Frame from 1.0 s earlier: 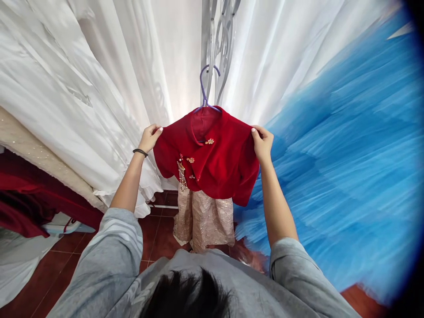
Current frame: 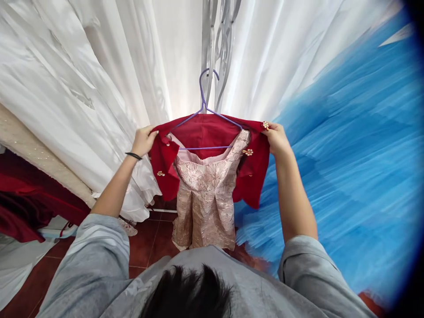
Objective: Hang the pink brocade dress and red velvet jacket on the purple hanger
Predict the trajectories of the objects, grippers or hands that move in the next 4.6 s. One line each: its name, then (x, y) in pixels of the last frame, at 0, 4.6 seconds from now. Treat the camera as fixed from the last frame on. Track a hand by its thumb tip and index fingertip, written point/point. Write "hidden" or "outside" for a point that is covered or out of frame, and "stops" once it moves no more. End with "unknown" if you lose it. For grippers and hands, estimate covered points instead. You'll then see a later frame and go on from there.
left hand: (159, 131)/(161, 131) (161, 136)/(151, 124)
right hand: (256, 131)/(255, 127) (232, 156)/(239, 145)

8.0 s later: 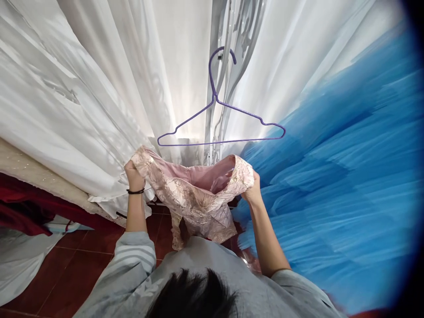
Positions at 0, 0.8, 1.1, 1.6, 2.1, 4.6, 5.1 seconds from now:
pink brocade dress: (199, 200) (209, 194) (217, 189) (222, 188) (216, 192) (208, 203) (208, 203)
left hand: (150, 158)/(146, 156) (163, 146)/(157, 146) (162, 147)/(158, 147) (161, 146)/(157, 147) (161, 141)/(157, 141) unknown
right hand: (234, 173)/(235, 171) (266, 169)/(264, 164) (282, 145)/(279, 140) (268, 127)/(270, 128) (264, 140)/(261, 131) unknown

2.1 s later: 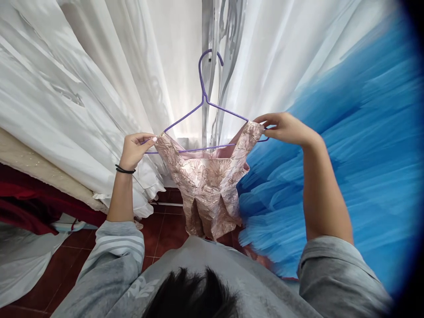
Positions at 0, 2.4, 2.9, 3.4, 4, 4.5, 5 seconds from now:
red velvet jacket: hidden hidden (215, 228) (216, 225) (214, 213) (209, 220) (223, 234)
pink brocade dress: (209, 184) (201, 191) stops

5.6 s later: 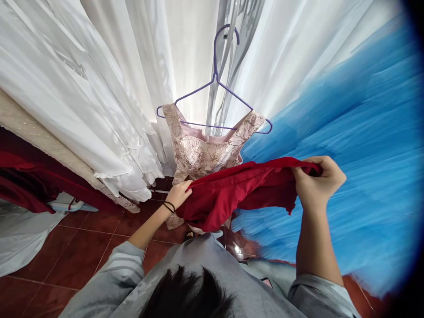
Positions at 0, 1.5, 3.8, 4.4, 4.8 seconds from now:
red velvet jacket: (235, 189) (230, 206) (211, 128) (213, 104) (211, 113)
left hand: (189, 189)/(194, 184) (180, 159)/(172, 147) (160, 116)/(163, 119) (138, 74)/(134, 78) (143, 100)/(138, 102)
right hand: (297, 165)/(300, 167) (243, 194)/(240, 200) unknown

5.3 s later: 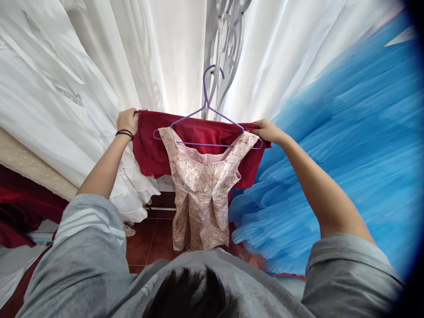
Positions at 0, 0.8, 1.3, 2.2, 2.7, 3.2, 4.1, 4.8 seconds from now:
red velvet jacket: (202, 134) (206, 134) (208, 155) (210, 154) (215, 156) (211, 160) (204, 157) (204, 156)
left hand: (137, 114)/(139, 116) (149, 122)/(145, 109) (207, 155)/(198, 132) (205, 118)/(203, 120) (206, 128)/(202, 126) (193, 144)/(198, 121) (171, 125)/(163, 135) (144, 127)/(158, 139)
right hand: (244, 132)/(248, 134) (260, 128)/(266, 111) (216, 156)/(218, 138) (253, 171)/(249, 160) (202, 160)/(202, 166) (215, 155)/(205, 148) (222, 132)/(226, 110) (251, 131)/(256, 106)

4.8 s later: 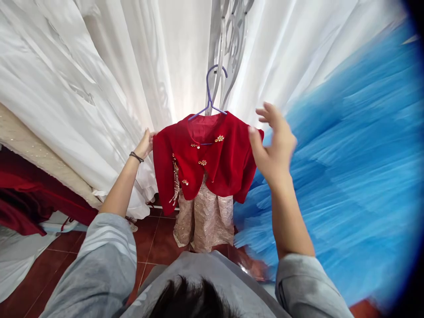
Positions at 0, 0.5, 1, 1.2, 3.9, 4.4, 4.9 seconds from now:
red velvet jacket: (207, 155) (208, 155) (208, 155) (208, 155) hidden hidden (203, 260)
pink brocade dress: (204, 217) (204, 217) (204, 217) (204, 217) (199, 193) stops

